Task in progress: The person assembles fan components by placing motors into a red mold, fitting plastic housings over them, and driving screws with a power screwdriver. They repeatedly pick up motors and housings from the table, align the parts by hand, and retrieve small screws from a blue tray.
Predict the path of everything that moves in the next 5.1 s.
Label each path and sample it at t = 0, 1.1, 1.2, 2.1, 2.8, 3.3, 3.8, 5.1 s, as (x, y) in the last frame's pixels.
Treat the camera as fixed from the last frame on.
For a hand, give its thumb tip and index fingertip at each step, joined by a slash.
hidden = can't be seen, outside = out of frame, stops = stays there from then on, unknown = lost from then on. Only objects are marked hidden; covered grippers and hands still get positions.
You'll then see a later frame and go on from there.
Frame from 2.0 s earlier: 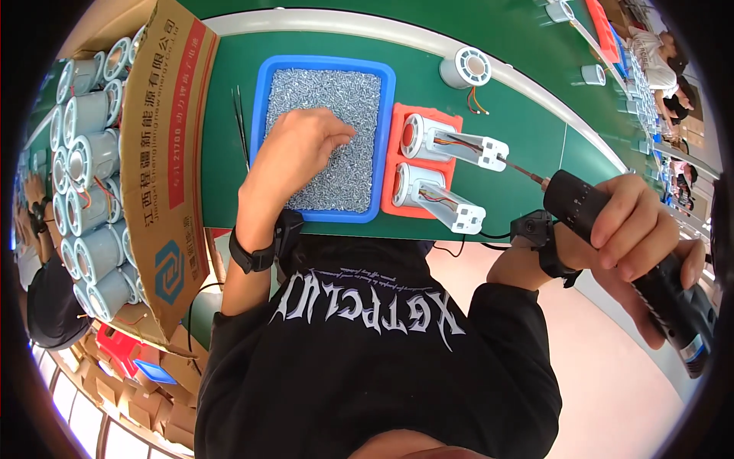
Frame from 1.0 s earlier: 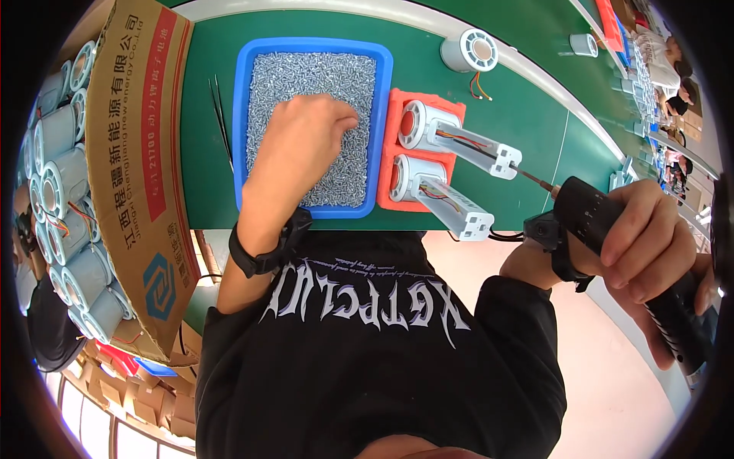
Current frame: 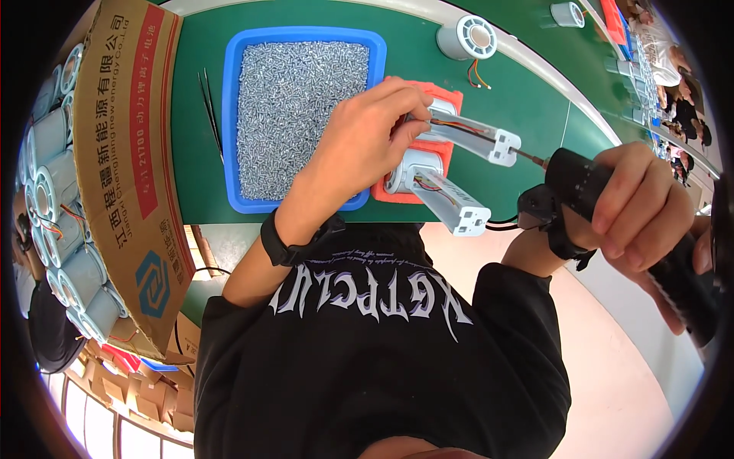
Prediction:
black power screwdriver: (637, 229) (661, 238) (665, 223) (686, 185) (673, 189) (664, 209) (646, 295) (653, 242)
round pale blue fan motor: (567, 15) (567, 15) (567, 15) (567, 15) outside (457, 26) stops
round pale blue fan motor: hidden hidden hidden hidden outside (414, 15) (408, 20) (408, 20)
left hand: (417, 123)/(417, 115) (426, 132)/(434, 120) (436, 107)/(442, 95) outside (444, 26)/outside (409, 42)/outside (310, 141)/(308, 132) (420, 116)/(421, 102)
right hand: (650, 336)/(687, 267) (679, 327)/(712, 267) unknown

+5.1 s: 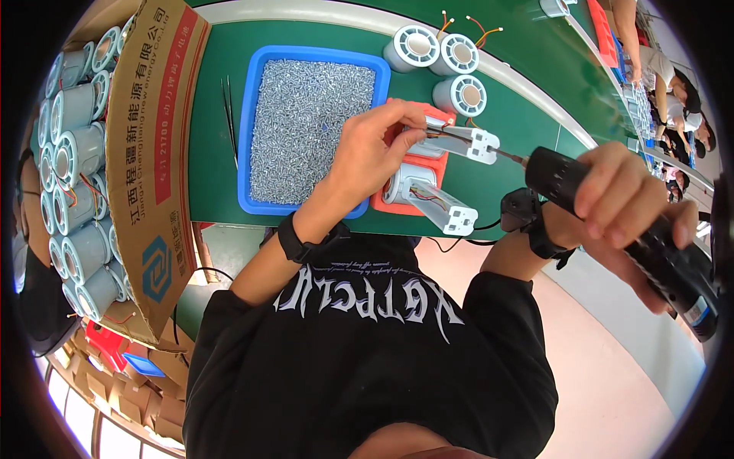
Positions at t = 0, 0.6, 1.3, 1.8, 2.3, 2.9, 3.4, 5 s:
black power screwdriver: (628, 229) (634, 230) (632, 232) (622, 235) (617, 241) (658, 236) (460, 151) (505, 145)
pale blue fan assembly with handle: (452, 139) (452, 139) (450, 145) (449, 147) (445, 146) (449, 144) (434, 106) hidden
pale blue fan assembly with handle: (428, 197) (428, 197) (428, 197) (428, 197) (428, 197) (428, 197) (407, 154) hidden
left hand: (419, 134)/(420, 122) (414, 133)/(425, 124) (417, 147)/(433, 127) (422, 154)/(437, 125) (421, 152)/(435, 126) (408, 189)/(424, 152) (417, 180)/(418, 144) outside
right hand: (642, 333)/(675, 246) (653, 321)/(676, 251) (654, 325)/(679, 256) (644, 333)/(674, 264) (637, 324)/(659, 269) (694, 268)/(701, 213) (443, 172)/(446, 137) (505, 146)/(498, 119)

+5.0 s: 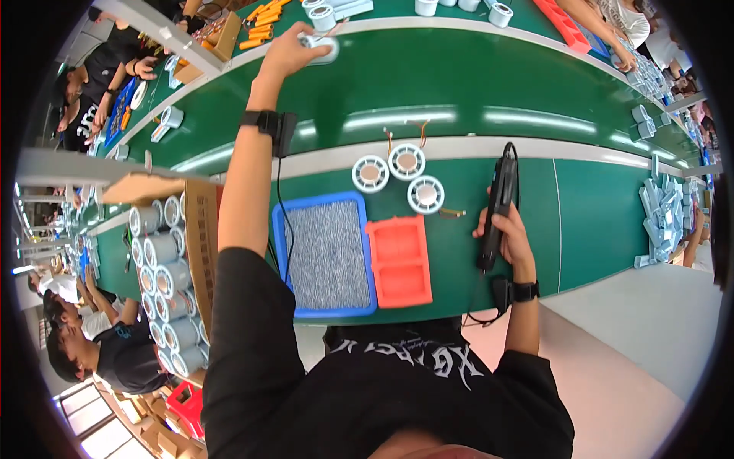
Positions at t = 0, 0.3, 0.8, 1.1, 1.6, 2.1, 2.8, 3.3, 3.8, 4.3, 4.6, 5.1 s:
round pale blue fan motor: (425, 194) (425, 194) (456, 191) (418, 287) (399, 283) (406, 284) stops
round pale blue fan motor: (321, 48) (405, 230) (402, 243) (397, 245) (402, 244) (401, 243) (406, 246) stops
bunch of pale blue plastic housings: (665, 218) (665, 218) (665, 218) (665, 218) (665, 218) (665, 218) (665, 218) (657, 222) (643, 230) (616, 236) (590, 229) (590, 229)
left hand: (329, 52)/(312, 36) (406, 236)/(399, 199) (405, 253)/(398, 224) (396, 252)/(393, 227) (398, 250)/(396, 227) (385, 251)/(389, 231) (323, 304)/(313, 288) (326, 309)/(313, 299) (339, 303)/(322, 292) (328, 305)/(325, 289) (325, 307)/(321, 291) (326, 306)/(316, 295)
right hand: (495, 215)/(489, 189) (493, 201)/(511, 181) (449, 209)/(461, 166) (435, 295)/(422, 260) (397, 299)/(392, 265) (571, 133)/(570, 121) (672, 228)/(681, 244) (668, 231)/(684, 228) (656, 231)/(635, 234) (621, 229)/(616, 223) (633, 199)/(626, 199) (645, 168)/(657, 177)

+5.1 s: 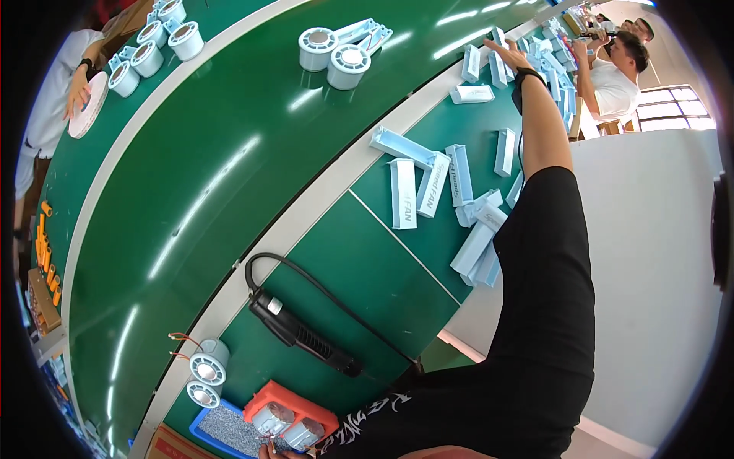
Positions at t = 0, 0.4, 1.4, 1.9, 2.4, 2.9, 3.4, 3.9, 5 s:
pale blue plastic handle housing: hidden hidden hidden hidden (389, 135) (284, 407) outside outside (325, 449)
bunch of pale blue plastic housings: (456, 195) (456, 195) (482, 161) (476, 122) (441, 258) stops
left hand: (280, 451)/(269, 443) (281, 450)/(269, 444) (283, 445)/(274, 439) (286, 436)/(279, 432) (277, 444)/(265, 444) (268, 419)/(262, 417) (256, 423)/(253, 418) (270, 435)/(265, 434) (253, 420)/(243, 413)
right hand: (489, 50)/(510, 48) (476, 55)/(486, 50) (496, 75)/(506, 65) (490, 83)/(492, 75) (412, 53)/(424, 15) (280, 366)/(259, 337) (296, 408)/(273, 387) (290, 415)/(254, 381) (360, 402)/(320, 372)

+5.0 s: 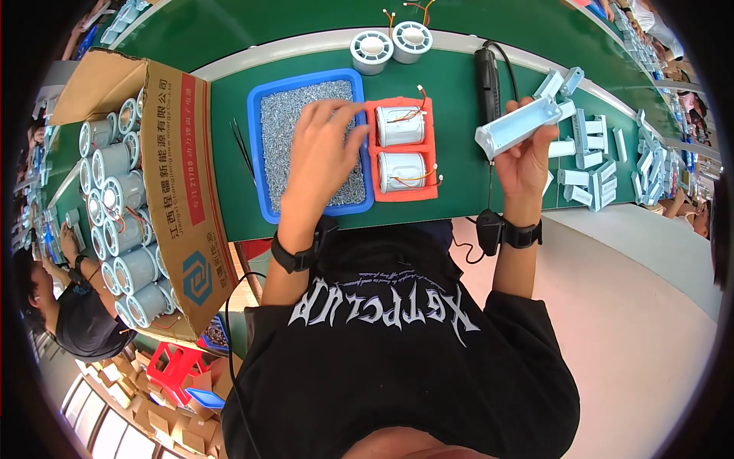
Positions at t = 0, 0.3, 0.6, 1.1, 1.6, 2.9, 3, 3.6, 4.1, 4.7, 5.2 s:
pale blue plastic handle housing: (518, 126) (492, 93) (478, 93) (464, 121) (431, 119) (415, 118) stops
pale blue plastic handle housing: (540, 190) (540, 190) (540, 190) (540, 190) (540, 190) (540, 190) (540, 190) (533, 188) (535, 181) (564, 185) (460, 180)
left hand: (359, 125)/(360, 111) (419, 119)/(422, 107) (419, 125)/(423, 119) (415, 131)/(420, 124) (404, 141)/(400, 109) (397, 145)/(385, 112) (393, 144)/(382, 113) (411, 185)/(415, 173) (410, 181)/(413, 174) (413, 179)/(422, 172) (405, 187)/(413, 180)
right hand: (552, 127)/(525, 100) (527, 87)/(495, 75) (503, 99)/(483, 65) (464, 143)/(469, 95) (421, 140)/(430, 103) (407, 137)/(408, 107) (433, 142)/(439, 111) (518, 203)/(533, 182) (538, 190)/(546, 167) (538, 187)/(548, 158) (442, 205)/(450, 150)

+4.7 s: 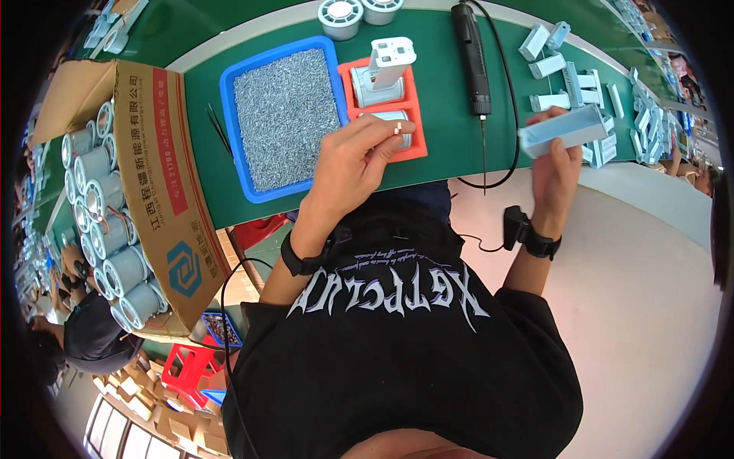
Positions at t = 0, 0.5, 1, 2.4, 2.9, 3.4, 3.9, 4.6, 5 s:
black power screwdriver: (473, 61) (473, 61) (473, 61) (473, 61) (473, 61) (473, 61) (476, 60) (694, 192) (671, 177)
pale blue plastic handle housing: (562, 131) (436, 127) (398, 147) (382, 133) (362, 147) (394, 133) (401, 139) stops
left hand: (396, 137)/(405, 128) (389, 148)/(396, 139) (383, 152)/(373, 122) (387, 157)/(374, 118) (386, 157)/(374, 120) (388, 155)/(380, 116) (327, 162)/(315, 147) (325, 142)/(326, 133) (391, 143)/(389, 132)
right hand: (534, 136)/(540, 105) (428, 157)/(431, 98) (398, 158)/(392, 128) (405, 145)/(396, 119) (403, 145)/(386, 122) (403, 148)/(399, 119) (472, 63)/(496, 52) unknown

